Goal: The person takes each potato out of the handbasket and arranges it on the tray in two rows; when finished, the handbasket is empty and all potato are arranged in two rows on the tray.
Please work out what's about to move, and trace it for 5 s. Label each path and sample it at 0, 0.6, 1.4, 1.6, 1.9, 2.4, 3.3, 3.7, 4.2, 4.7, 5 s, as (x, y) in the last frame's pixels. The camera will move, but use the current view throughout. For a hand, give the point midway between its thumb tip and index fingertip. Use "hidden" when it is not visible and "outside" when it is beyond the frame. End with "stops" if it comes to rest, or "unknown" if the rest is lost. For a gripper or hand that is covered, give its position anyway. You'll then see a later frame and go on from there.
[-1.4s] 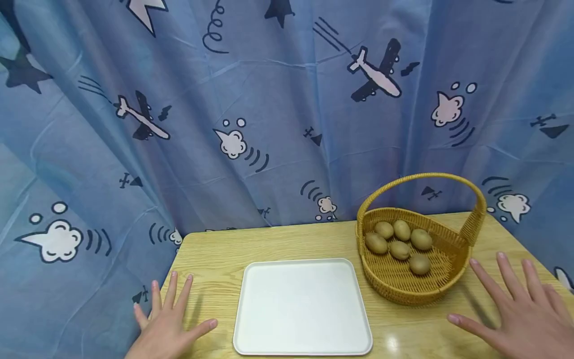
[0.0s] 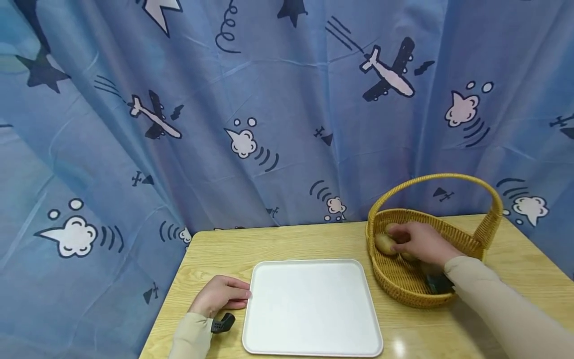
potato: (386, 244) (382, 245) (395, 246) (387, 257) (349, 266) (288, 271) (280, 279) stops
right hand: (395, 239) (386, 241) (400, 241) (391, 254) (353, 263) (296, 267) (286, 277) (285, 277) (307, 274) (415, 261) (437, 255)

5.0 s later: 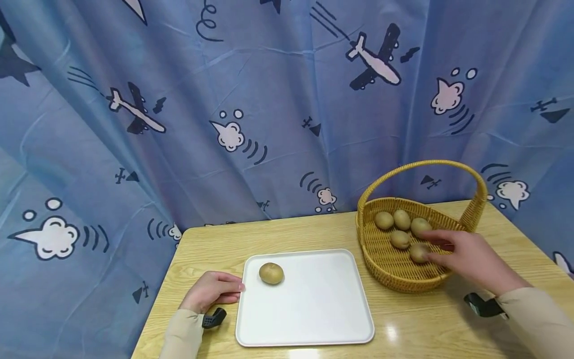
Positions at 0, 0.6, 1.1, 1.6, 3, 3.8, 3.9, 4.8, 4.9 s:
potato: (419, 254) (419, 253) (419, 254) (418, 253) (302, 263) (300, 271) stops
right hand: (428, 242) (427, 243) (425, 249) (422, 250) (309, 260) (306, 269) (307, 269) (314, 264) (321, 263)

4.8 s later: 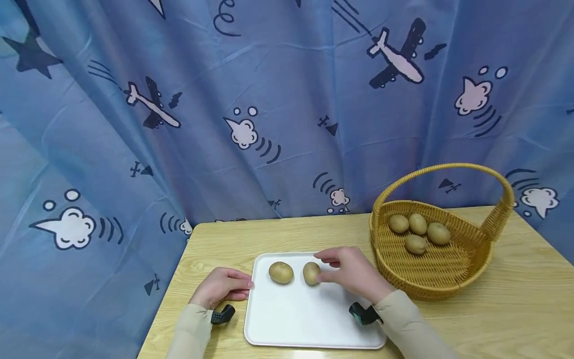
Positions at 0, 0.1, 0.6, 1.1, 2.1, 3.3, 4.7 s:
potato: (439, 233) (439, 233) (439, 234) (439, 234) (437, 234) (405, 242) (338, 270)
right hand: (326, 267) (334, 266) (419, 241) (444, 231) (449, 236) (413, 239) (348, 268)

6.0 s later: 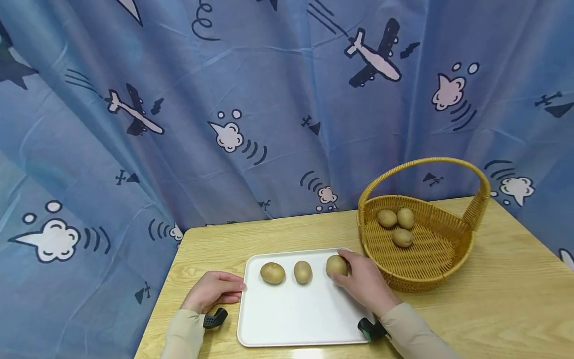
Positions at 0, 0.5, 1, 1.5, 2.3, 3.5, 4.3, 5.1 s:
potato: (405, 218) (405, 218) (405, 218) (404, 218) (410, 221) (278, 288) (269, 306) (268, 306)
right hand: (344, 262) (376, 246) (416, 212) (410, 212) (415, 217) (287, 284) (278, 306) (279, 306)

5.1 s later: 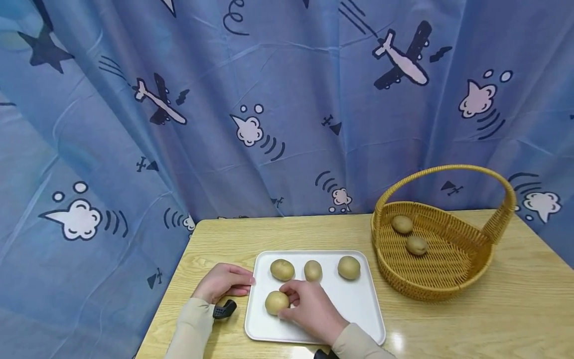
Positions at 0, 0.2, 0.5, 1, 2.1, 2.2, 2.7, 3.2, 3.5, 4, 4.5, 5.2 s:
potato: (402, 224) (402, 224) (402, 224) (402, 224) (403, 224) (402, 225) (402, 224) (399, 230) (391, 250) (331, 280) (316, 302) (315, 306)
right hand: (289, 304) (289, 304) (296, 303) (388, 255) (413, 221) (413, 221) (412, 222) (407, 228) (399, 250) (339, 281) (325, 302) (324, 308)

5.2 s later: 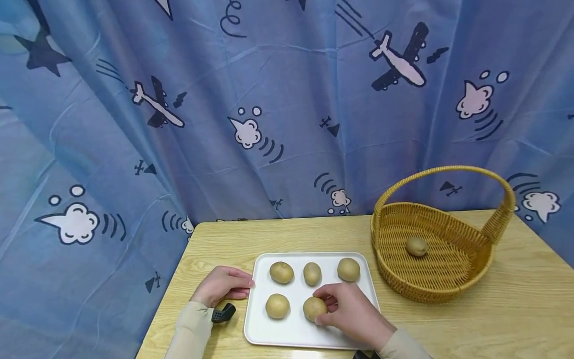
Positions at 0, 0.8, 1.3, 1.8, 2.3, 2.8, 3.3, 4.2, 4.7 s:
potato: (416, 246) (416, 246) (416, 246) (416, 246) (416, 246) (416, 246) (416, 246) (418, 240) (405, 258)
right hand: (324, 310) (322, 308) (322, 307) (366, 283) (427, 232) (426, 239) (425, 243) (425, 239) (409, 257)

